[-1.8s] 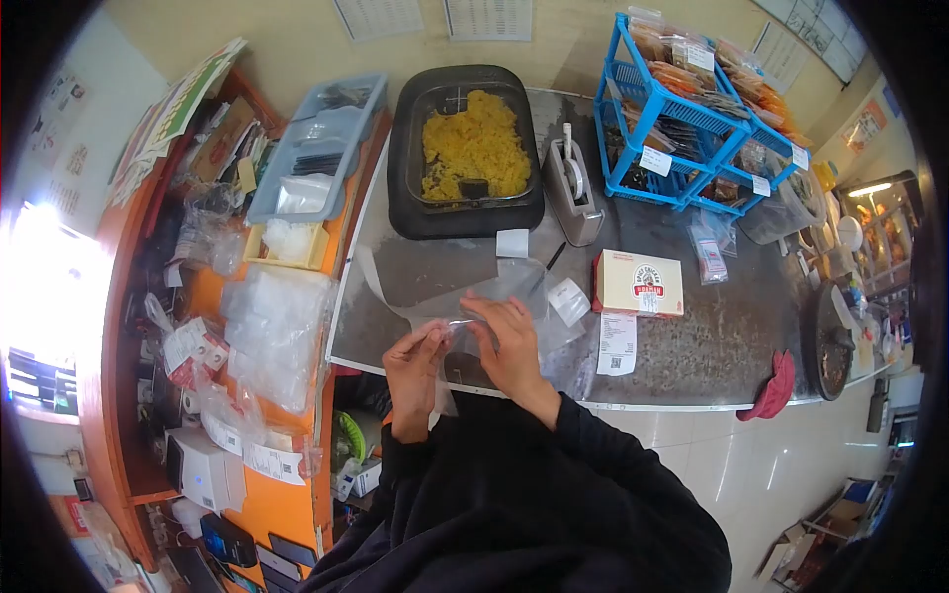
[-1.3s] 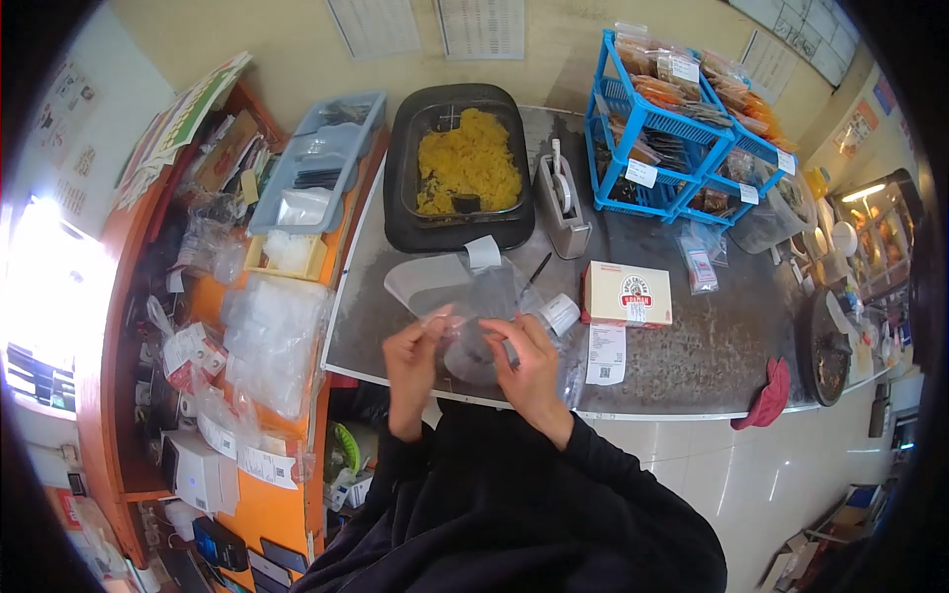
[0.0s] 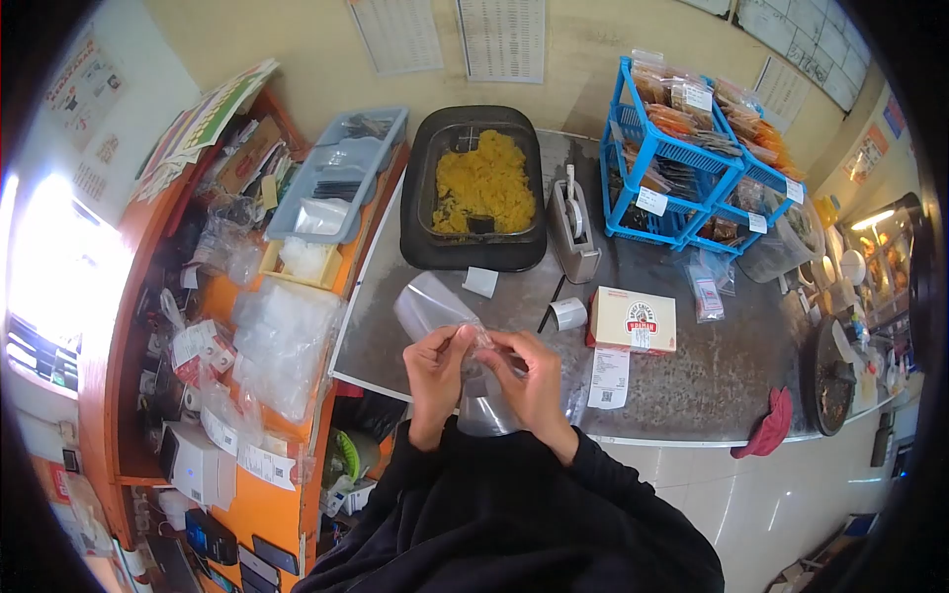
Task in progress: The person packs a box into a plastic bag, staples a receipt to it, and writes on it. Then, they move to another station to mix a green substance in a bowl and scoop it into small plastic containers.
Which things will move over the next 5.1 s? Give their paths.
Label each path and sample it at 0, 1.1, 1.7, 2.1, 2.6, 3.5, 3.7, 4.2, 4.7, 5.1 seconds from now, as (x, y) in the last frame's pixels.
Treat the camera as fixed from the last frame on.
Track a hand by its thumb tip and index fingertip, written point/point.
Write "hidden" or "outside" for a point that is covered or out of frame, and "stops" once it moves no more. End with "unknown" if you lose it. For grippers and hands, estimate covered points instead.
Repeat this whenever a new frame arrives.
clear plastic bag: (463, 344) (476, 344) (457, 328) (457, 339) (469, 341) (485, 355) (477, 348) (475, 329) (438, 338) (356, 324)
cream and red food box: (633, 320) (633, 320) (633, 320) (633, 320) (633, 320) (636, 294) (657, 268) (400, 377) (444, 335) (446, 342)
left hand: (471, 337)/(470, 332) (456, 323)/(454, 318) (437, 369)/(429, 369) (404, 379)/(394, 376) (462, 348)/(460, 328) (452, 360)/(440, 341) (456, 347)/(441, 323) (391, 358)/(417, 345) (382, 341)/(394, 329) (366, 374)/(352, 342)
right hand: (485, 355)/(488, 335) (524, 318)/(516, 296) (492, 293)/(494, 279) (488, 294)/(508, 263) (461, 373)/(464, 340) (631, 328)/(637, 263) (653, 294)/(661, 233) (429, 398)/(392, 334) (453, 366)/(421, 313) (351, 291)/(348, 254)

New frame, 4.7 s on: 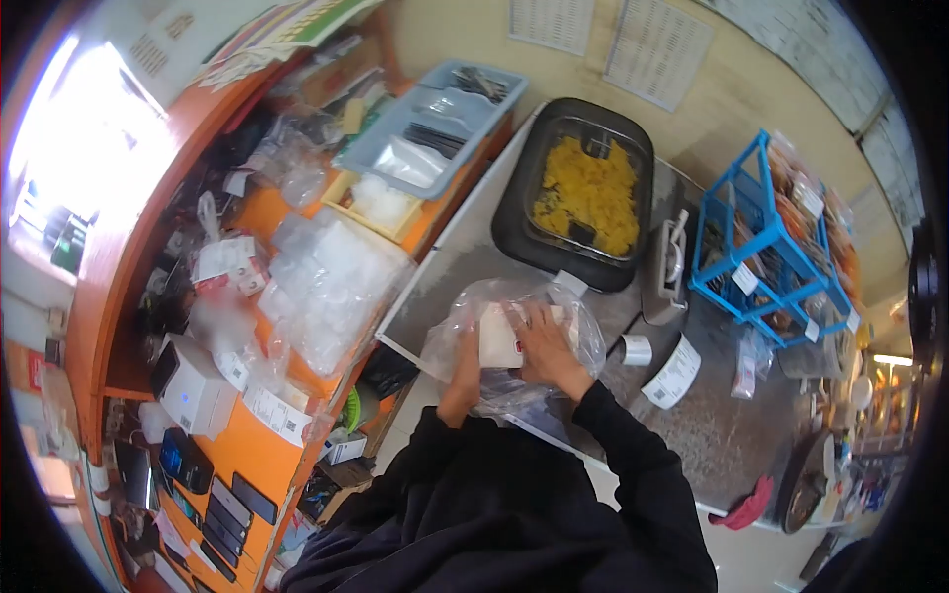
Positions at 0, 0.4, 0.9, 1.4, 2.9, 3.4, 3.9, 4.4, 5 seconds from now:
clear plastic bag: (513, 338) (465, 319) (452, 314) (440, 305) (553, 348) (573, 420) (580, 493) (546, 422) (450, 342)
cream and red food box: (515, 334) (514, 340) (514, 340) (514, 340) (516, 349) (578, 410) hidden hidden hidden
black plastic spoon: hidden hidden (421, 135) (401, 120) hidden hidden hidden hidden hidden
left hand: (456, 325)/(465, 312) (466, 380)/(456, 338) (422, 346)/(412, 316) (390, 292)/(395, 268) (451, 300)/(462, 292) (510, 466)/(547, 414) (588, 515)/(607, 504) (576, 418)/(593, 386) (490, 341)/(501, 316)
right hand: (520, 371)/(506, 309) (493, 292)/(491, 242) (422, 168)/(412, 161) (401, 134)/(407, 129) (675, 340)/(675, 318) (564, 451)/(581, 399) (561, 479)/(566, 446) (565, 351)/(546, 328) (378, 309)/(370, 311)

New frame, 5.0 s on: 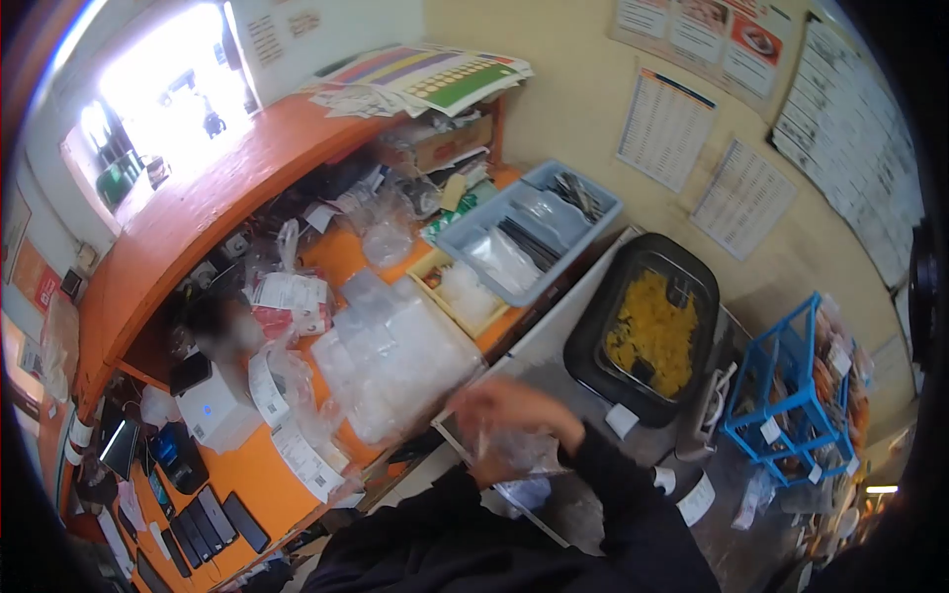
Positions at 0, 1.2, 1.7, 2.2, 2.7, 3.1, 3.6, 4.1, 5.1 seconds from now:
clear plastic bag: (513, 452) (516, 461) (523, 487) (544, 495) (540, 494) (542, 501) (565, 498) (567, 512) (567, 512)
long printed receipt: (695, 500) (695, 500) (695, 500) (695, 500) (695, 500) (695, 500) (695, 500) (648, 484) (629, 475)
small white order slip: (664, 479) (664, 479) (664, 479) (664, 479) (664, 479) (664, 479) (664, 479) (664, 479) (648, 505)
left hand: (542, 454)/(560, 435) (553, 474)/(548, 473) (545, 490)/(556, 479) (555, 470)/(557, 459) (549, 477)/(562, 468) (554, 466)/(555, 467) (586, 453)/(588, 444) (667, 495)/(678, 474) (647, 501)/(649, 494)
right hand: (468, 416)/(457, 414) (561, 474)/(560, 473) (561, 472)/(558, 473) (552, 487)/(562, 474) (551, 488)/(563, 474) (556, 492)/(564, 472) (643, 492)/(661, 481) (662, 500)/(673, 485) (648, 508)/(661, 497)

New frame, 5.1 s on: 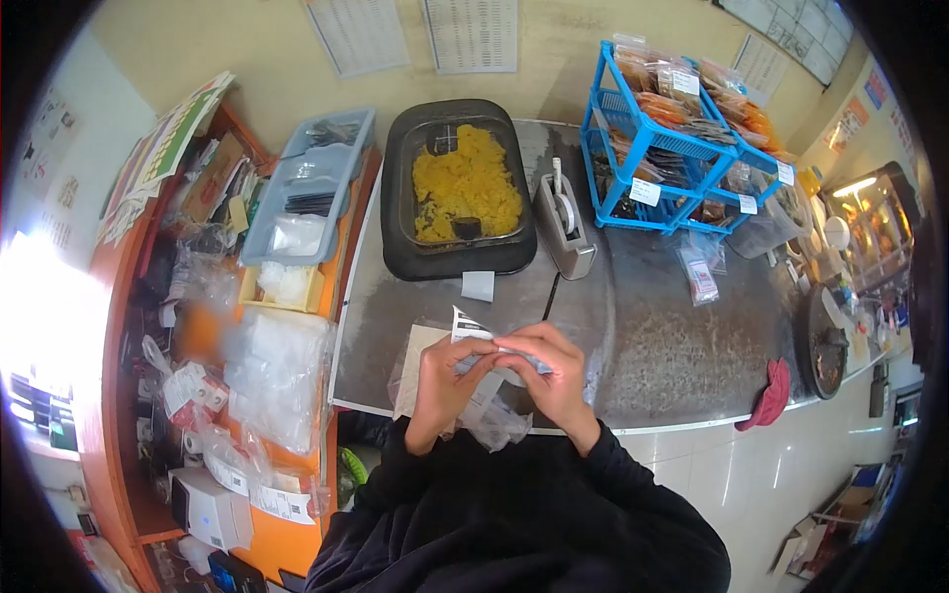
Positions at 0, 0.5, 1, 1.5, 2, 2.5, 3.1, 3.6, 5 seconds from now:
long printed receipt: (474, 338) (474, 339) (473, 338) (484, 294) (462, 271) (396, 343) (427, 372) (435, 361) (444, 361)
small white order slip: (535, 352) (504, 388) (509, 382) (609, 312) (550, 289) (421, 305) (475, 322) stops
left hand: (498, 355)/(494, 347) (494, 371)/(488, 361) (501, 370)/(496, 364) (489, 304)/(484, 294) (480, 289)/(468, 264) (408, 358)/(353, 298) (404, 369)/(390, 343) (450, 363)/(450, 333) (456, 401)/(428, 369)
right hand: (505, 361)/(500, 343) (503, 372)/(502, 351) (507, 375)/(507, 355) (628, 319)/(624, 314) (541, 315)/(546, 303) (419, 341)/(413, 321) (458, 340)/(471, 314) (586, 228)/(606, 209) (496, 390)/(517, 373)

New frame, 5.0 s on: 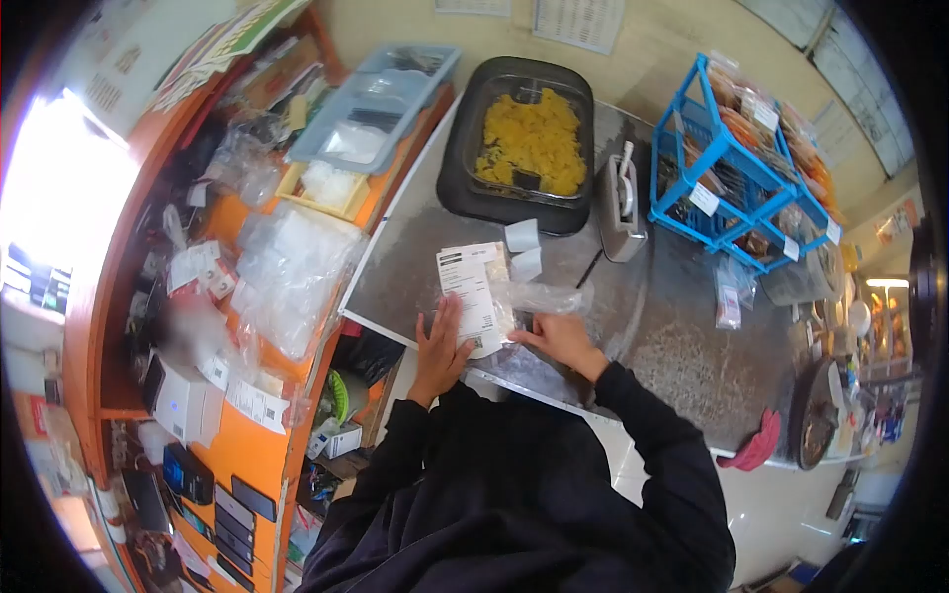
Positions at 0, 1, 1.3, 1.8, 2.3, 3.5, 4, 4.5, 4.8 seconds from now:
clear plastic bag: (512, 299) (234, 310) (229, 307) hidden hidden hidden hidden hidden hidden
cream and red food box: (480, 301) (239, 315) (234, 306) hidden hidden hidden hidden hidden hidden
long printed receipt: (473, 296) (229, 317) (221, 311) hidden hidden hidden hidden hidden hidden
small printed white label: hidden hidden hidden hidden (853, 401) (824, 348) (819, 345) (833, 349) (830, 350)
left hand: (473, 341)/(455, 300) (246, 335)/(242, 335) (283, 305)/(259, 309) (646, 426)/(658, 414) (760, 520)/(779, 491) (805, 349)/(811, 338) (799, 339)/(804, 334) (807, 349)/(810, 349) (806, 355)/(808, 347)
right hand: (514, 341)/(538, 332) (495, 281)/(491, 232) (511, 298)/(515, 287) (652, 412)/(635, 411) (776, 513)/(779, 496) (814, 340)/(815, 340) (829, 346)/(830, 346) (798, 333)/(801, 320) (821, 351)/(822, 344)

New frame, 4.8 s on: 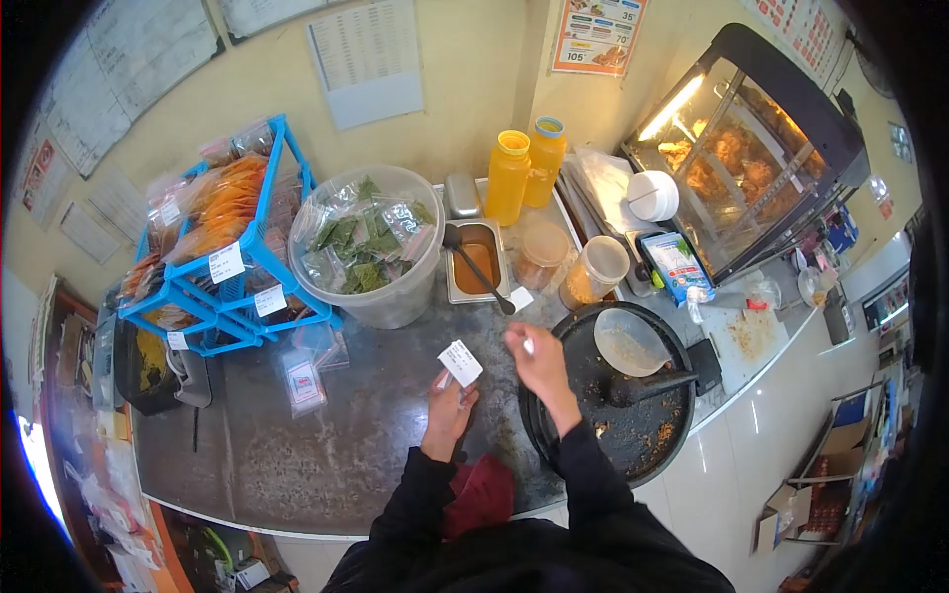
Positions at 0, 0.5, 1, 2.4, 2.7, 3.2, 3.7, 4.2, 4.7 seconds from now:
small printed white label: (460, 362) (495, 342) (473, 309) hidden hidden hidden hidden hidden hidden
small curled white label: hidden (425, 370) (432, 390) (428, 388) (427, 387) (429, 385) (456, 411) (401, 390) (432, 414)
left hand: (462, 374)/(461, 360) (424, 377)/(426, 371) (428, 394)/(425, 391) (423, 394)/(420, 392) (423, 392)/(420, 391) (421, 396)/(419, 387) (424, 395)/(469, 381) (394, 379)/(405, 372) (436, 396)/(433, 413)
right hand: (508, 343)/(512, 326) (507, 343)/(508, 341) (479, 315)/(485, 312) (514, 302)/(525, 291) (501, 320)/(509, 316) (503, 307)/(512, 298) (438, 409)/(447, 382) (437, 281)/(448, 234) (443, 203)/(453, 170)

